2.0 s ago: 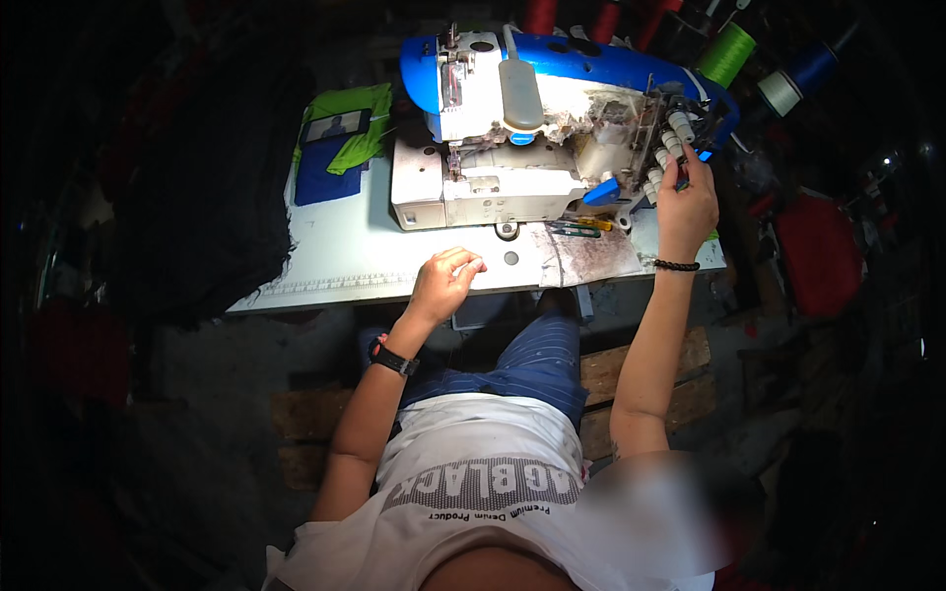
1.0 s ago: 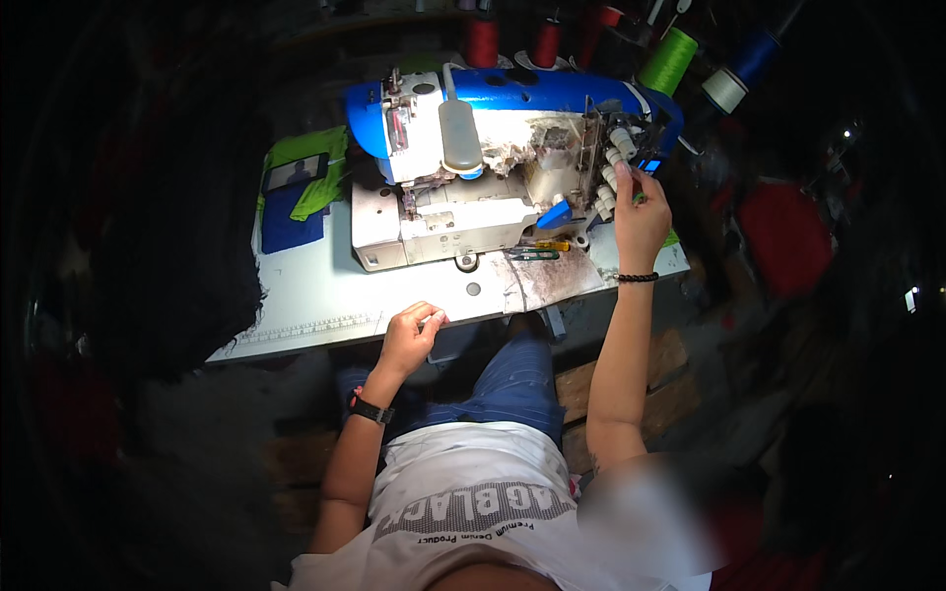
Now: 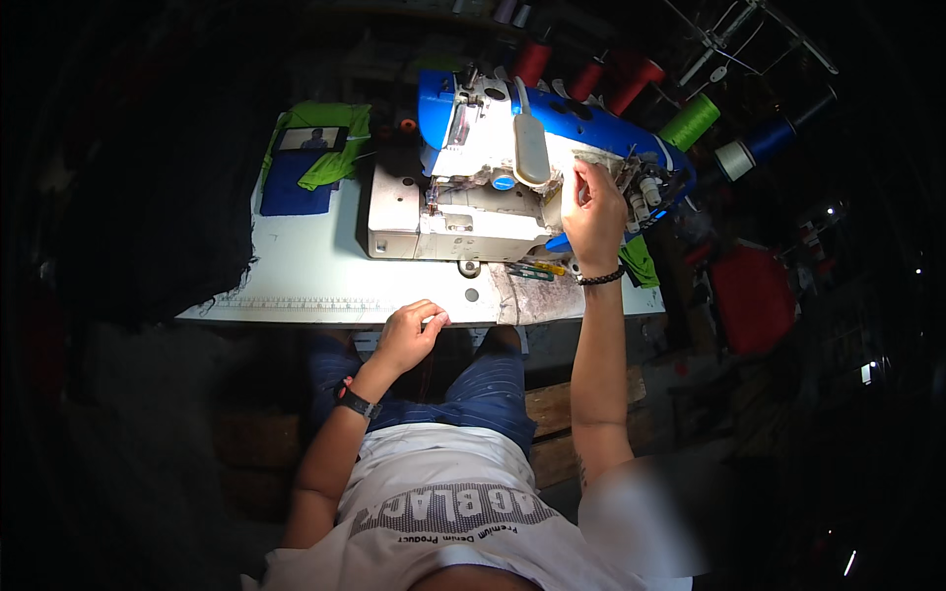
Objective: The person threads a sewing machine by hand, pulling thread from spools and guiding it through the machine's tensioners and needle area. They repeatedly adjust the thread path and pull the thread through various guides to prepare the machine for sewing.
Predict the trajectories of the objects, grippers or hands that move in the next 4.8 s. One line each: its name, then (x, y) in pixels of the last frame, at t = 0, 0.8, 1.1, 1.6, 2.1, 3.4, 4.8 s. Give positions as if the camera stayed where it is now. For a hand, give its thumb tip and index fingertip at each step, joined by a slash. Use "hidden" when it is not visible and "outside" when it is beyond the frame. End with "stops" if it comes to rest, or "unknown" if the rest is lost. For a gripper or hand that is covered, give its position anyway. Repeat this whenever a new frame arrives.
thin dark sewing thread: (575, 164) (661, 223) (652, 214) (644, 216) (524, 252) (412, 239) (429, 256)
left hand: (444, 317)/(443, 320) (442, 320)/(442, 325) (443, 320)/(444, 324) (446, 336)/(446, 339) (448, 357)/(448, 360) (410, 234)/(410, 234) (425, 261)/(427, 258)
right hand: (573, 177)/(575, 168) (659, 220)/(661, 220) (647, 211)/(649, 215) (643, 212)/(656, 215) (526, 251)/(517, 254) (457, 274)/(460, 268) (529, 281)/(532, 268)

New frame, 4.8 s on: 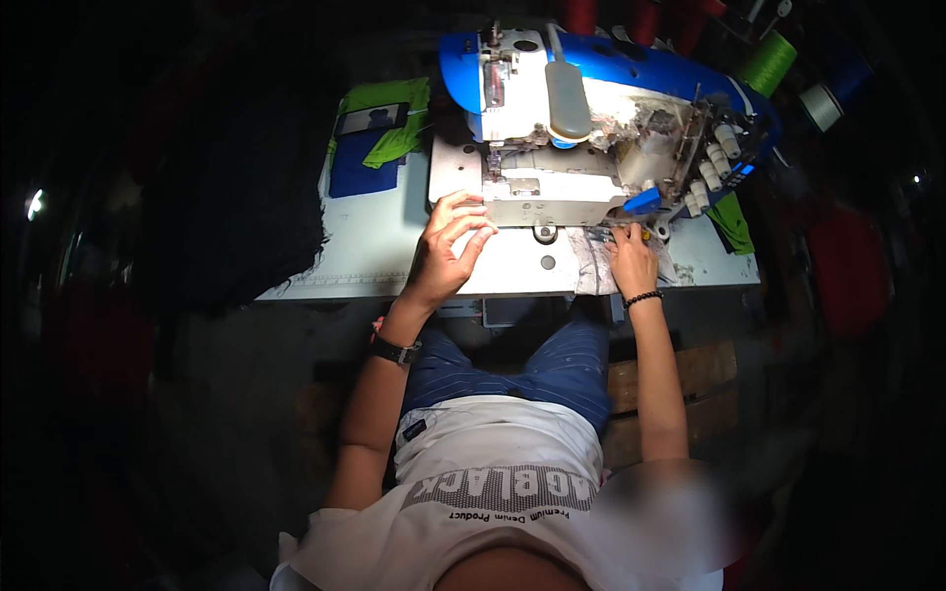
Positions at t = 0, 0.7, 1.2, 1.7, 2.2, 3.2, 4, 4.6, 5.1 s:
green-handled thread snips: (600, 235) (599, 254) (519, 232) (498, 231) (515, 226) (612, 248) stops
metal tweezers: hidden hidden hidden hidden hidden (534, 244) (500, 196) (512, 191) (518, 192)
thin dark sewing thread: (489, 226) (502, 240) (493, 239) (485, 238) (475, 228) (466, 190) (480, 190) (490, 187) (500, 180)
left hand: (486, 231)/(488, 228) (494, 249)/(500, 245) (484, 248)/(494, 243) (481, 245)/(492, 240) (466, 234)/(475, 231) (452, 197)/(453, 182) (463, 194)/(464, 180) (458, 191)/(461, 179) (467, 139)/(468, 137)
right hand: (612, 245)/(614, 232) (602, 226)/(596, 250) (511, 239)/(530, 239) (490, 240)/(509, 233) (519, 231)/(538, 235) (527, 246)/(536, 244) (508, 209)/(506, 195) (513, 194)/(515, 196) (518, 197)/(522, 196)

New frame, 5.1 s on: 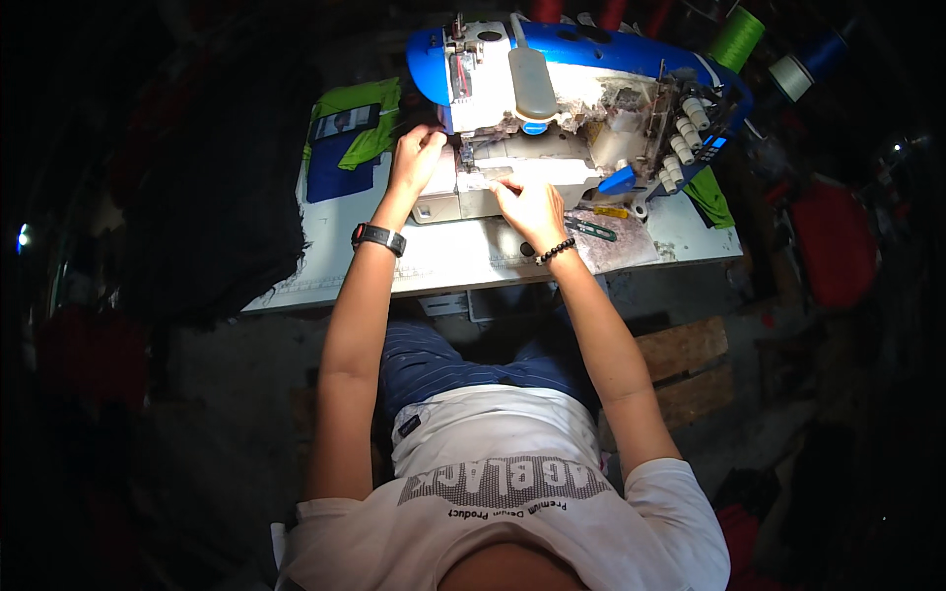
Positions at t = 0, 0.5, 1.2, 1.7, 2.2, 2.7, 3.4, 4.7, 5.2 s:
metal tweezers: (495, 182) (489, 163) (481, 157) (482, 158) (482, 157) (482, 155) (482, 154) (546, 142) (524, 165)
thin dark sewing thread: (476, 171) (475, 158) (470, 155) (471, 155) (471, 154) (470, 152) (470, 151) (511, 142) (446, 156)
left hand: (442, 133)/(442, 132) (446, 144)/(459, 144) unknown
right hand: (495, 187)/(499, 186) (500, 163)/(502, 163) (495, 159)/(495, 160) (495, 160)/(495, 161) (495, 160)/(494, 161) (496, 158)/(495, 158) (495, 158)/(495, 157) (556, 146)/(557, 145) (531, 170)/(533, 166)

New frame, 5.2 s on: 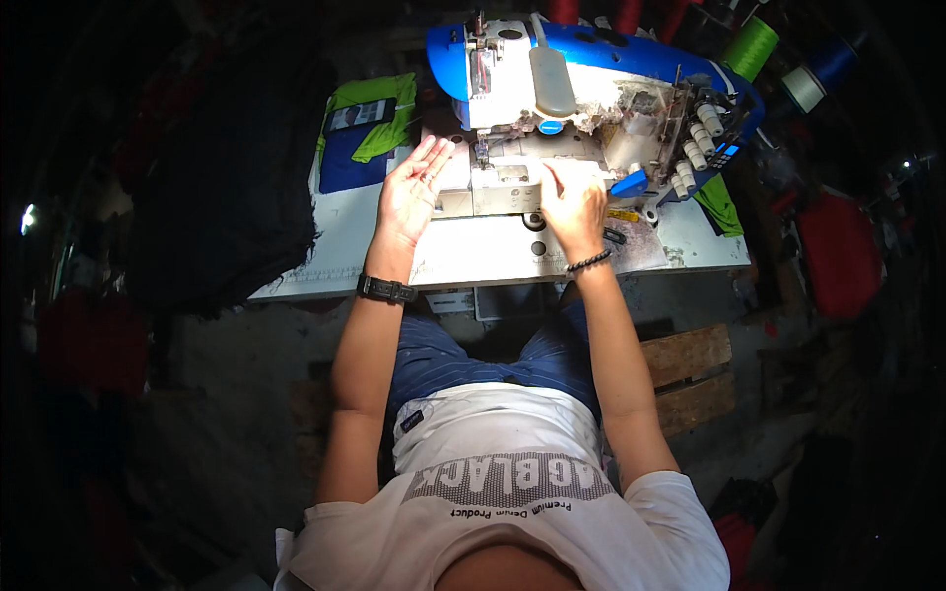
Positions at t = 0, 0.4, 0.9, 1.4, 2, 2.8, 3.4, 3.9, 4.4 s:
metal tweezers: (538, 164) (473, 157) (469, 160) (499, 156) stops
thin dark sewing thread: (461, 152) (457, 153) (457, 157) (483, 152) stops
left hand: (420, 158)/(434, 140) (438, 163)/(440, 146) unknown
right hand: (545, 169)/(547, 165) (484, 172)/(485, 163) (480, 170)/(483, 161) (499, 157)/(500, 159) stops

